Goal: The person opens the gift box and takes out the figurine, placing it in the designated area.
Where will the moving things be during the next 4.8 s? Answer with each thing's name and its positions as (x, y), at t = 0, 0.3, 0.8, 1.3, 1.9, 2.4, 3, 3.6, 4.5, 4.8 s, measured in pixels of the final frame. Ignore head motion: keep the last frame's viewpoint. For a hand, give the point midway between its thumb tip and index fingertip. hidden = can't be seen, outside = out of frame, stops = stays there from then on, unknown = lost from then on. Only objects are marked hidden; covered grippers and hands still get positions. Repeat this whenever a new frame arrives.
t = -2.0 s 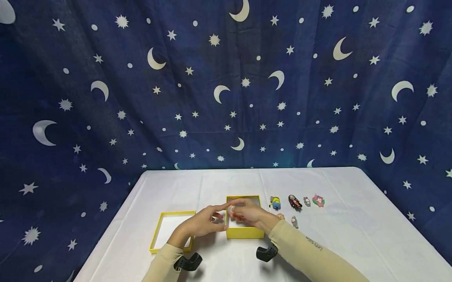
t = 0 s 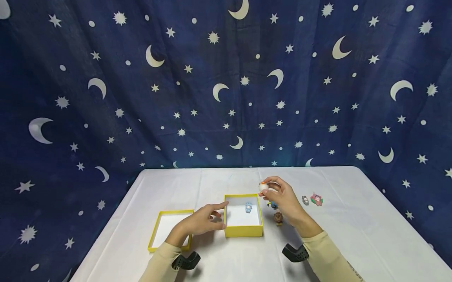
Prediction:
white and orange figurine: (263, 188) (275, 181) (286, 180) (292, 184) (299, 194) (302, 209) (306, 216) (306, 219) (308, 221) (309, 222)
right hand: (265, 187) (276, 178) (287, 178) (294, 183) (300, 194) (303, 211) (308, 216) (309, 221) (312, 221) (306, 205)

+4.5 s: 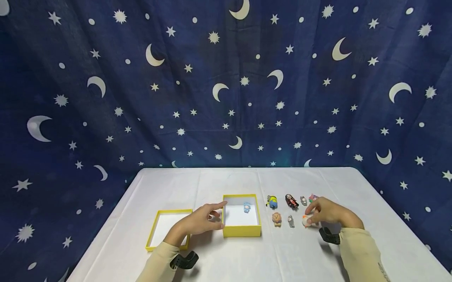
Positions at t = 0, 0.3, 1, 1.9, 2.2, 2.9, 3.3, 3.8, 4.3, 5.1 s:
right hand: (310, 221) (304, 206) (282, 192) (246, 211) (244, 210) (246, 216) stops

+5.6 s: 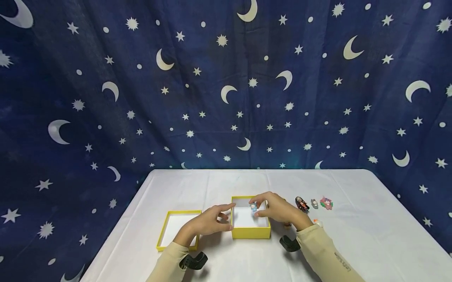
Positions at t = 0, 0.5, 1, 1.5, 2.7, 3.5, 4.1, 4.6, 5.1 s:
light blue figurine: (254, 209) (255, 204) (257, 197) (261, 197) (272, 190) (287, 181) (304, 186) (316, 197) (326, 207)
right hand: (254, 211) (254, 205) (258, 198) (261, 199) (273, 191) (288, 183) (306, 188) (318, 197) (328, 209)

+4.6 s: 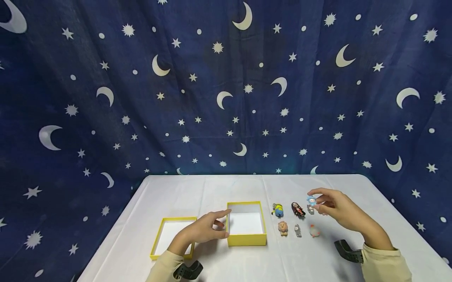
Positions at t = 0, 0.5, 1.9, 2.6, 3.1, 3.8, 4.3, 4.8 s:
light blue figurine: (311, 201) (322, 211) (327, 223) (327, 225) stops
right hand: (313, 202) (324, 214) (333, 222) (330, 228) (332, 229) (336, 232) (334, 230) (334, 225)

